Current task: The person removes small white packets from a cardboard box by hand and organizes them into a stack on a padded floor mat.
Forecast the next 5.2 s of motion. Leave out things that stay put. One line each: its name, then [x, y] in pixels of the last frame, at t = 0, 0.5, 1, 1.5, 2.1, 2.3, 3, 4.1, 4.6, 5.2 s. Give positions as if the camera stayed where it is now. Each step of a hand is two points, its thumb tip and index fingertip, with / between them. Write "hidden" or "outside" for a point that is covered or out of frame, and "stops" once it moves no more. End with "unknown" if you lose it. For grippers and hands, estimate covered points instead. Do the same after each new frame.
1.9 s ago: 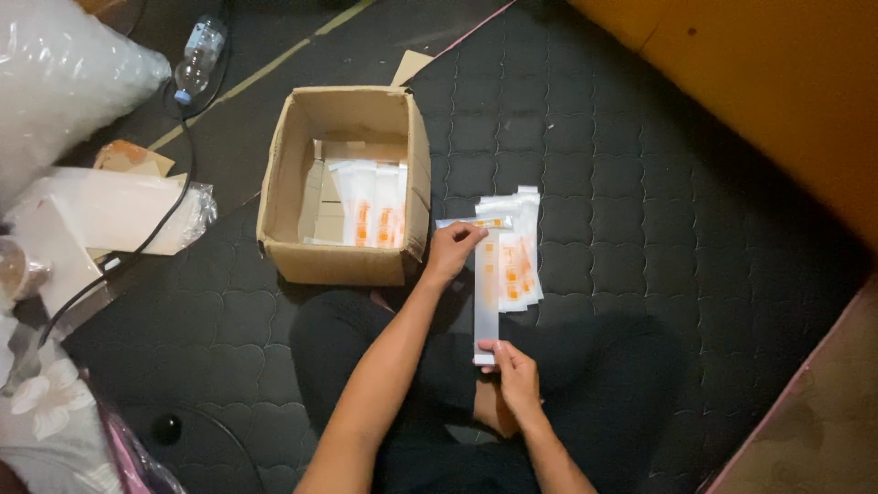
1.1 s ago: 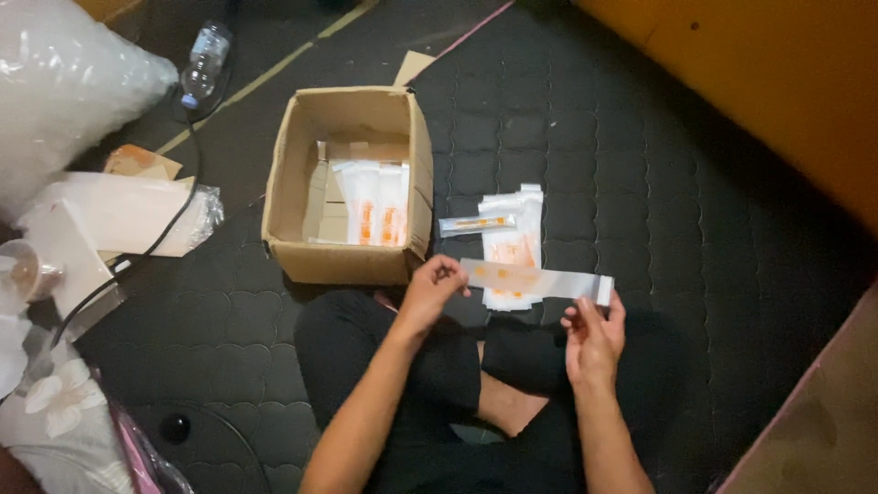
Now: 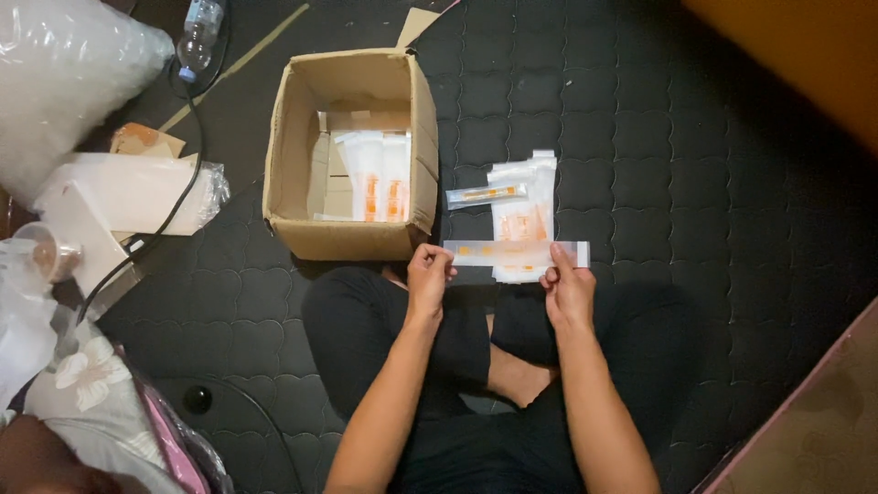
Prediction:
translucent white packet with orange print: [516, 254] [513, 251] [545, 268] [505, 281] [494, 254] [497, 255] [496, 256] [545, 279] [514, 263] [500, 259]
left hand: [449, 256]/[447, 255] [445, 251]/[443, 250] [490, 310]/[490, 306] [502, 247]/[499, 244] [489, 191]/[487, 194] [497, 194]/[493, 196] [495, 197]/[491, 197] [501, 273]/[497, 273] [458, 262]/[457, 265] [448, 258]/[446, 262]
right hand: [552, 245]/[554, 253] [551, 247]/[552, 249] [575, 238]/[576, 237] [501, 254]/[505, 259] [496, 304]/[498, 305] [497, 308]/[498, 307] [496, 307]/[497, 309] [506, 257]/[517, 254] [557, 258]/[562, 261] [565, 253]/[568, 255]

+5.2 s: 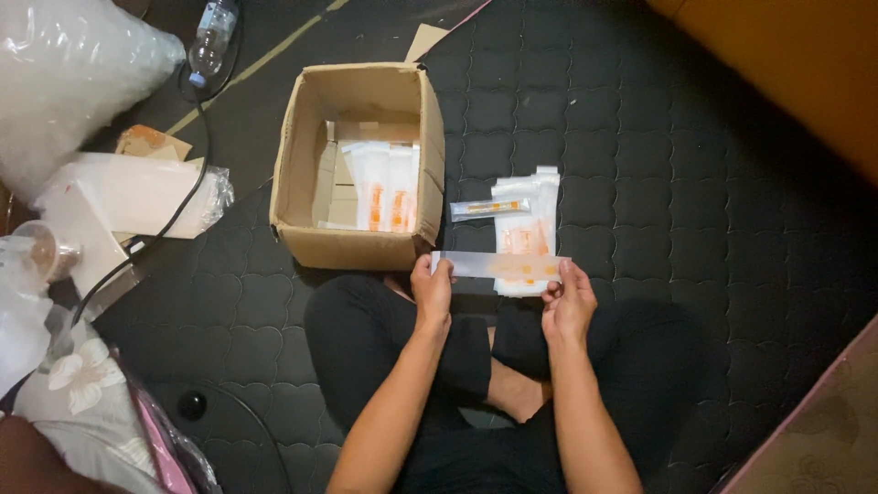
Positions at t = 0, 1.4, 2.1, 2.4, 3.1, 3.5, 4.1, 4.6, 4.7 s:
translucent white packet with orange print: [499, 266] [513, 261] [504, 261] [504, 260] [506, 282] [527, 262] [508, 262] stops
left hand: [448, 264]/[446, 268] [515, 231]/[511, 233] [495, 191]/[495, 194] [494, 189]/[493, 194] [498, 224]/[496, 228] [515, 280]/[512, 281] [510, 213]/[507, 222] stops
right hand: [564, 263]/[566, 265] [514, 261]/[522, 255] [501, 312]/[501, 305] [501, 311]/[500, 305] [498, 319]/[505, 324] [566, 230]/[521, 233] [517, 239]/[498, 233] [509, 330]/[495, 327] [508, 330]/[496, 327]

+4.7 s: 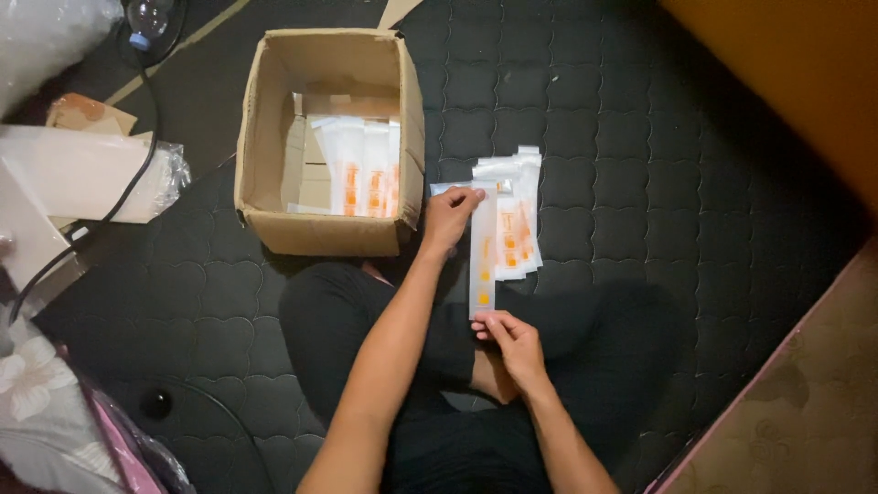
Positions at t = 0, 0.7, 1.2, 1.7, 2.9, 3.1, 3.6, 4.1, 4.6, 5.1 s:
translucent white packet with orange print: [483, 251] [485, 253] [489, 249] [496, 236] [508, 224] [505, 227] stops
narrow clear packet with orange print: [472, 188] [472, 188] [472, 188] [470, 187] [468, 169] [477, 177] [483, 194] [466, 195] stops
left hand: [485, 191]/[482, 199] [485, 193]/[483, 200] [492, 196]/[490, 203] [478, 181]/[478, 180] [451, 187]/[447, 181] [456, 190]/[454, 182] [475, 207]/[473, 180] [336, 94]/[334, 95] [370, 147]/[369, 147] [341, 127]/[345, 127]
right hand: [487, 315]/[475, 313] [492, 317]/[479, 315] [509, 253]/[524, 235] [503, 228]/[503, 225] [519, 220]/[523, 217] [515, 220]/[520, 218] [521, 218]/[527, 222] [540, 217]/[540, 221] [535, 218]/[540, 226] [541, 211]/[544, 216]

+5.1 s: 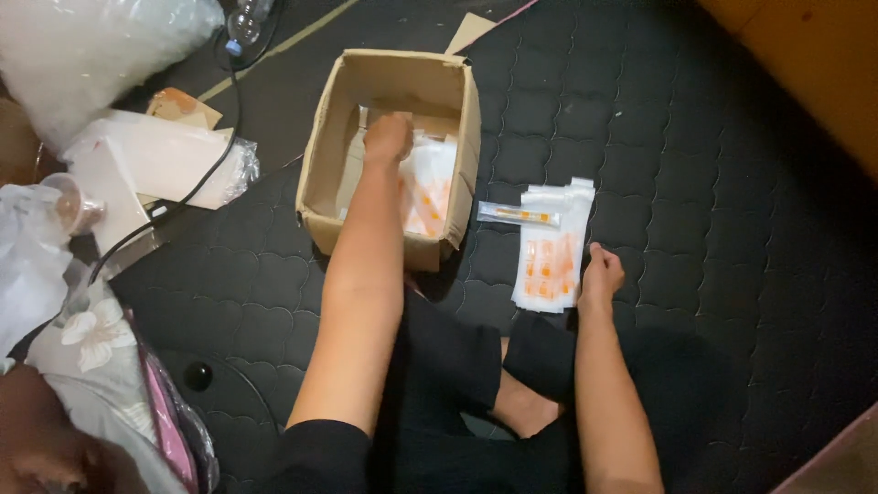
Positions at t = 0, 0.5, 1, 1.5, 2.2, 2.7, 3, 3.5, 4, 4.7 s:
translucent white packet with orange print: [420, 189] [429, 127] [582, 260] [542, 271] [530, 269] [531, 268] [536, 273] [522, 303] [532, 289] [529, 286]
left hand: [401, 137]/[404, 138] [414, 96]/[418, 97] [506, 253]/[502, 255] [485, 268]/[481, 269] [469, 260]/[469, 257] [469, 259]/[470, 257] [473, 266]/[467, 263] [541, 286]/[536, 281] [557, 215]/[550, 212] [548, 219]/[545, 214]
right hand: [592, 243]/[594, 248] [588, 251]/[591, 247] [518, 245]/[521, 239] [557, 268]/[558, 278] [586, 275]/[590, 285] [592, 276]/[594, 283] [599, 277]/[601, 282] [522, 293]/[527, 290] [522, 323]/[526, 322] [515, 335]/[517, 331]

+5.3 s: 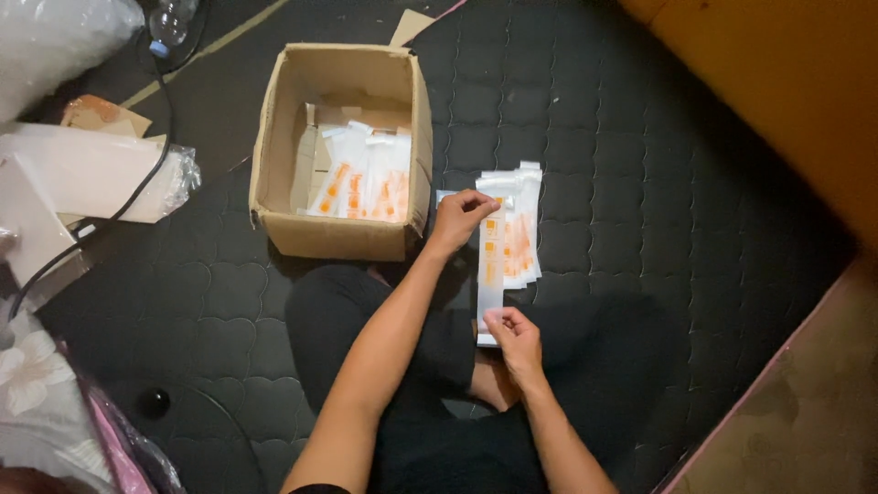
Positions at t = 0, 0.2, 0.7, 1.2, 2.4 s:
translucent white packet with orange print: [490, 270] [503, 266] [549, 284] [516, 263] [501, 258]
left hand: [500, 205]/[496, 201] [495, 210]/[492, 204] [485, 269]/[482, 261] [445, 261]/[448, 256] [435, 252]/[437, 247]
right hand: [485, 317]/[486, 314] [512, 312]/[515, 312] [515, 271]/[517, 268] [530, 260]/[532, 263] [540, 259]/[542, 262]

